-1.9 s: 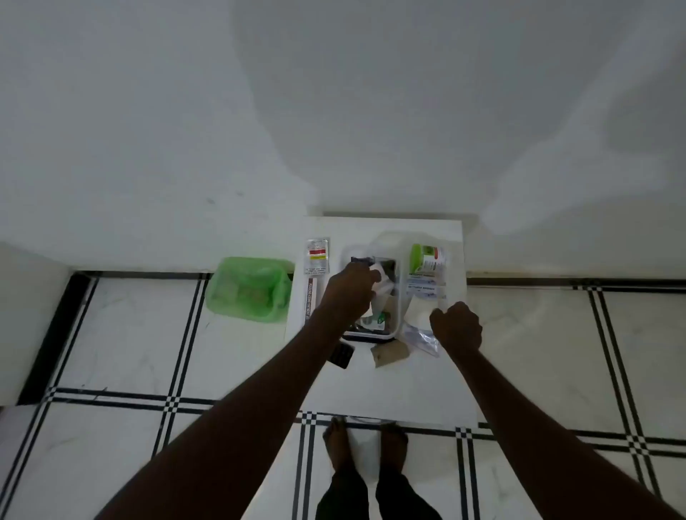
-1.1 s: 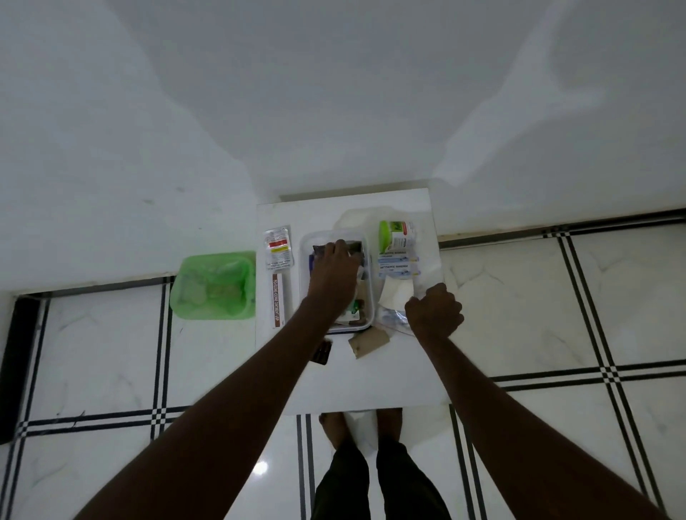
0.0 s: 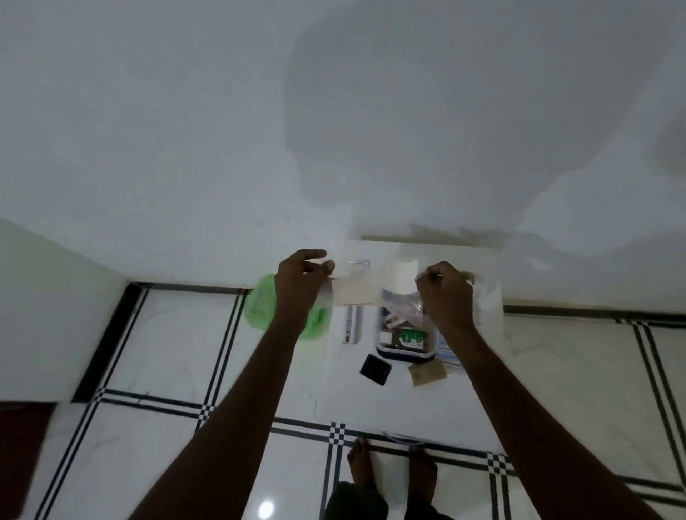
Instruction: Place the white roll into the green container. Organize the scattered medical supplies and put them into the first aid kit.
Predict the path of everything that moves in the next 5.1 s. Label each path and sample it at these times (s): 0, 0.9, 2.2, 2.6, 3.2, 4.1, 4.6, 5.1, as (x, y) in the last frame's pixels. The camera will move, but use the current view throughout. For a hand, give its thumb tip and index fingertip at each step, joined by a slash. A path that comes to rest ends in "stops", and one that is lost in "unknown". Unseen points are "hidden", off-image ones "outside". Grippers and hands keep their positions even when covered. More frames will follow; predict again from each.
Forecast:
white gauze roll in clear wrapper: (354, 289) (263, 308) (284, 307) stops
white gauze roll in clear wrapper: (400, 276) (289, 303) (300, 306) stops
tan crepe bandage roll: (428, 372) (428, 372) (428, 372) (428, 372) (428, 372) (419, 332) (396, 317) (398, 318)
dark pill blister pack: (375, 370) (375, 370) (375, 370) (375, 370) (377, 370) (381, 370) (353, 332) (394, 280)
left hand: (331, 263)/(327, 254) (243, 309)/(243, 310) (295, 263)/(311, 260) (403, 299)/(416, 301) (413, 324)/(419, 319) (388, 381)/(375, 359) (349, 337)/(349, 330) (386, 280)/(385, 277)
right hand: (425, 276)/(422, 277) (282, 298)/(285, 300) (329, 246)/(325, 250) (450, 285)/(442, 288) (444, 348)/(451, 341) (398, 336)/(430, 320) (407, 329)/(410, 305) (408, 340)/(404, 316)

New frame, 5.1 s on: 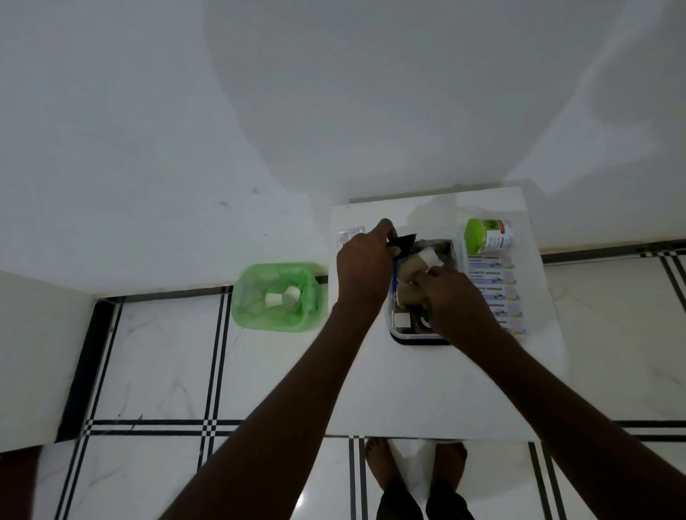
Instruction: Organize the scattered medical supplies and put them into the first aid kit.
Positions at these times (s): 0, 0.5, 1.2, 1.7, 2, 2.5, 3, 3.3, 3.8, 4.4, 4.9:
white jar with green lid: (488, 236) (488, 236) (488, 236) (488, 236) (486, 236) (487, 216) (417, 265) (413, 263) (412, 255) (422, 257) (419, 257)
long white ointment box: hidden hidden hidden hidden hidden hidden (354, 299) (345, 291) (434, 253) (453, 279) (449, 262)
left hand: (391, 246)/(389, 241) (401, 260)/(400, 266) (411, 265)/(415, 253) (403, 258)/(408, 256) (392, 253)/(400, 242) (391, 265)/(398, 249) (367, 325)/(347, 301) (352, 308)/(334, 292) (437, 278)/(411, 237) (397, 270)/(405, 250) (395, 271)/(404, 251)
right hand: (432, 319)/(422, 288) (429, 319)/(419, 286) (432, 318)/(422, 286) (434, 316)/(424, 287) (497, 246)/(490, 217) (486, 235)/(490, 197) (409, 282)/(409, 246) (410, 274)/(412, 237) (439, 240)/(444, 237) (443, 257)/(464, 225) (439, 290)/(455, 239)

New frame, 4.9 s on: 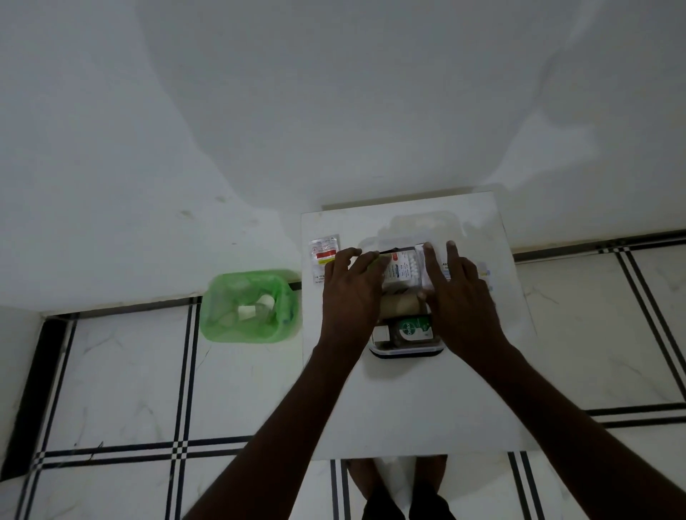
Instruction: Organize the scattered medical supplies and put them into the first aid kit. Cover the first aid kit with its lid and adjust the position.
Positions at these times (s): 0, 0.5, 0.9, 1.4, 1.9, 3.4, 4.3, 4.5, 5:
silver pill strip with red and yellow bands: (325, 257) (329, 253) (324, 254) (340, 275) (361, 251) hidden hidden hidden hidden
sheet of adhesive bandages: (479, 274) (463, 297) (460, 295) (460, 294) (462, 298) (406, 299) (404, 294) (404, 294) hidden
dark lid with first aid label: hidden hidden hidden hidden hidden (411, 353) (472, 269) (439, 260) (412, 282)
left hand: (371, 283)/(380, 262) (338, 265)/(340, 250) (344, 270)/(319, 252) (341, 283)/(323, 270) (343, 249)/(343, 241) (378, 277)/(372, 241) (366, 289)/(366, 287) (362, 277)/(367, 282) (380, 274)/(362, 262)
right hand: (417, 300)/(432, 248) (451, 306)/(493, 286) (445, 309)/(487, 273) (446, 312)/(490, 281) (457, 311)/(494, 287) (448, 317)/(449, 311) (488, 265)/(493, 245) (426, 286)/(437, 263) (438, 277)/(447, 259)

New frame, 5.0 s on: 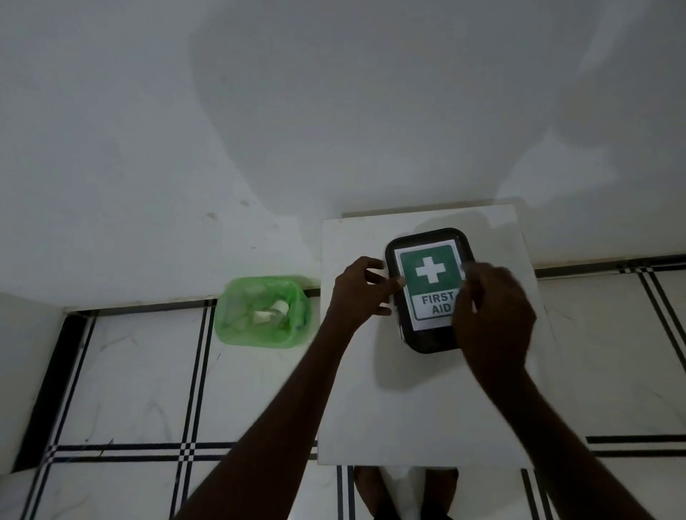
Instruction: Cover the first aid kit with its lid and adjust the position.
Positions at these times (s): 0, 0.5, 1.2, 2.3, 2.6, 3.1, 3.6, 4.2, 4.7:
dark lid with first aid label: (433, 289) (431, 286) (432, 289) (434, 287) (434, 288) (436, 289) (435, 285) (435, 287) (434, 270)
clear plastic first aid box: (431, 297) (430, 293) (433, 296) (436, 293) (436, 292) (438, 291) (437, 289) (437, 293) (436, 277)
left hand: (401, 280)/(383, 269) (395, 278)/(389, 259) (400, 314)/(393, 322) (401, 266)/(390, 266) (399, 256)/(389, 260) (395, 240)/(390, 254) (402, 226)/(394, 242) (401, 286)/(392, 289) (409, 303)/(405, 290)
right hand: (461, 284)/(470, 267) (472, 278)/(479, 268) (474, 310)/(477, 321) (460, 248)/(458, 253) (459, 244)/(459, 251) (449, 228)/(454, 244) (453, 227)/(454, 238) (464, 280)/(469, 287) (464, 307)/(460, 298)

